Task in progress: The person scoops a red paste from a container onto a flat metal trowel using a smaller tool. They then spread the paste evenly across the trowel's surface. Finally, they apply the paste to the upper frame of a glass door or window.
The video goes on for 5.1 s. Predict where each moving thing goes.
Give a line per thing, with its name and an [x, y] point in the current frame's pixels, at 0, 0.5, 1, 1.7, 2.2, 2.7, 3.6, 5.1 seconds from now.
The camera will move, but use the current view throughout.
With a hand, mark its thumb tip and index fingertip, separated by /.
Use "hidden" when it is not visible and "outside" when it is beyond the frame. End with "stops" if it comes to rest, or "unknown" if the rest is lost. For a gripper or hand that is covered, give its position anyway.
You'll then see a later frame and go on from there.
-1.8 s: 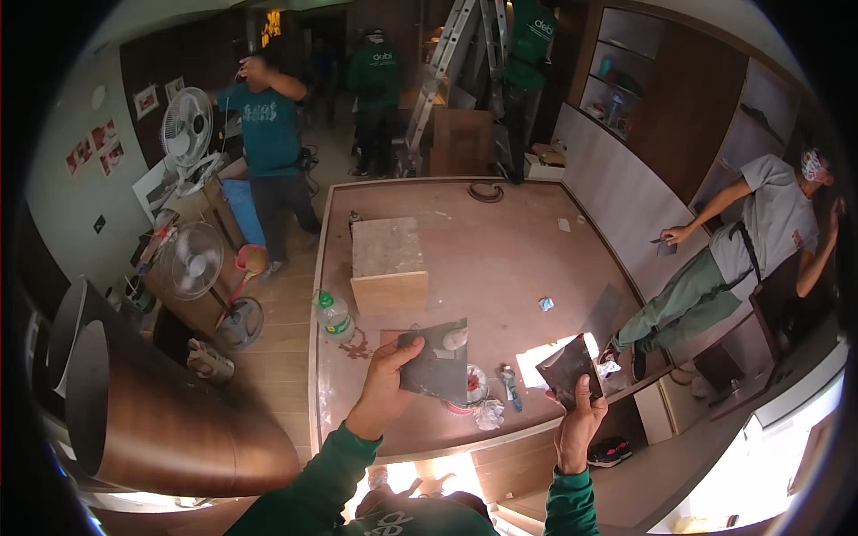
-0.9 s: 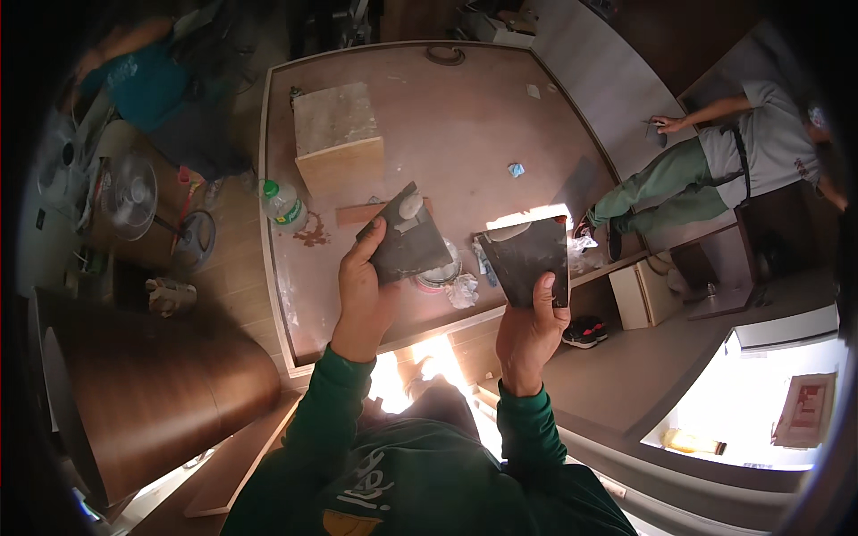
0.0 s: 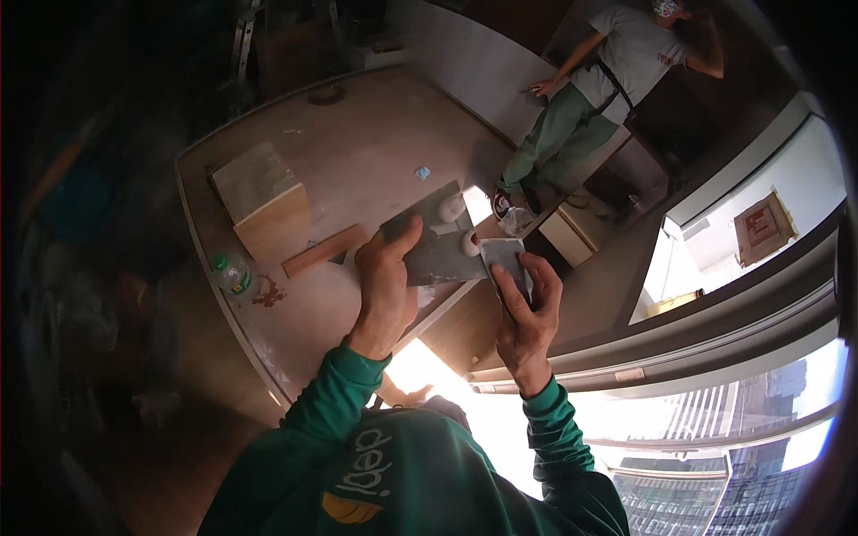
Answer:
metal scraper plate with a blob of grey filler: [434, 237] [454, 234] [450, 244] [452, 236] [468, 254] [482, 255] [456, 254] [419, 292]
dark metal scraper blade: [505, 269] [516, 261] [496, 259] [487, 260] [524, 281] [564, 281] [504, 272] [474, 331]
left hand: [414, 215]/[420, 206] [437, 239]/[440, 234] [433, 251]/[436, 247] [439, 245]/[439, 243] [448, 223]/[466, 217] [465, 221]/[473, 226] [426, 229]/[451, 227] [370, 264]/[392, 261]
right hand: [513, 294]/[500, 268] [522, 305]/[519, 273] [501, 301]/[502, 270] [500, 298]/[498, 266] [527, 317]/[523, 289] [570, 327]/[564, 293] [518, 310]/[514, 285] [464, 298]/[437, 305]

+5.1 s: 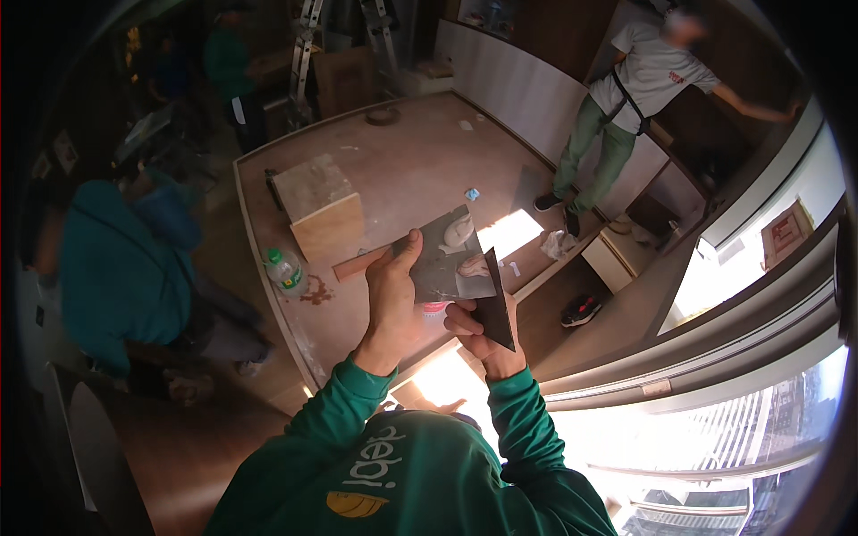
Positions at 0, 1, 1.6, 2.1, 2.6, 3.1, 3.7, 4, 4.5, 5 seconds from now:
metal scraper plate with a blob of grey filler: [448, 257] [443, 243] [471, 260] [467, 261] [429, 252] [434, 257] [435, 250] [439, 249] [448, 244] [450, 246]
dark metal scraper blade: [495, 301] [518, 313] [498, 311] [486, 310] [523, 288] [491, 277] [480, 266] [483, 266] [496, 257] [519, 285]
left hand: [409, 229]/[427, 232] [401, 228]/[417, 224] [450, 262]/[463, 271] [438, 256]/[458, 277] [401, 228]/[420, 229] [405, 230]/[426, 232] [412, 262]/[424, 254] [416, 262]/[429, 256] [421, 248]/[432, 242] [409, 217]/[435, 219]
right hand: [487, 272]/[464, 276] [540, 304]/[551, 307] [512, 300]/[529, 301] [493, 301]/[513, 295] [536, 296]/[542, 279] [497, 308]/[486, 281] [494, 304]/[480, 269] [498, 300]/[490, 267] [504, 294]/[498, 259] [524, 311]/[506, 282]

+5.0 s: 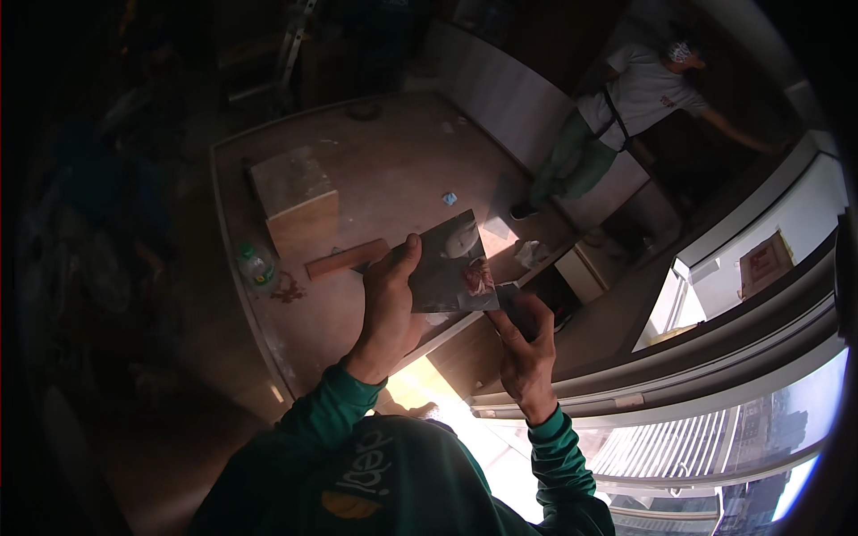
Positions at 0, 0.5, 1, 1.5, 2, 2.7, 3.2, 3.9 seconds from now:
metal scraper plate with a blob of grey filler: [450, 265] [466, 278] [450, 283] [443, 288] [427, 327] [427, 341] [424, 338] [423, 319]
dark metal scraper blade: [513, 306] [532, 288] [507, 316] [504, 347] [495, 400] [513, 393] [520, 414] [484, 534]
left hand: [411, 233]/[436, 235] [447, 249]/[458, 257] [414, 252]/[436, 256] [406, 260]/[433, 262] [399, 290]/[420, 296] [402, 316]/[421, 312] [400, 310]/[423, 308] [420, 301]/[433, 307]
right hand: [515, 331]/[502, 302] [538, 338]/[518, 301] [515, 358]/[506, 330] [518, 371]/[508, 347] [502, 407]/[498, 390] [522, 397]/[516, 383] [515, 401]/[510, 392] [493, 534]/[491, 532]

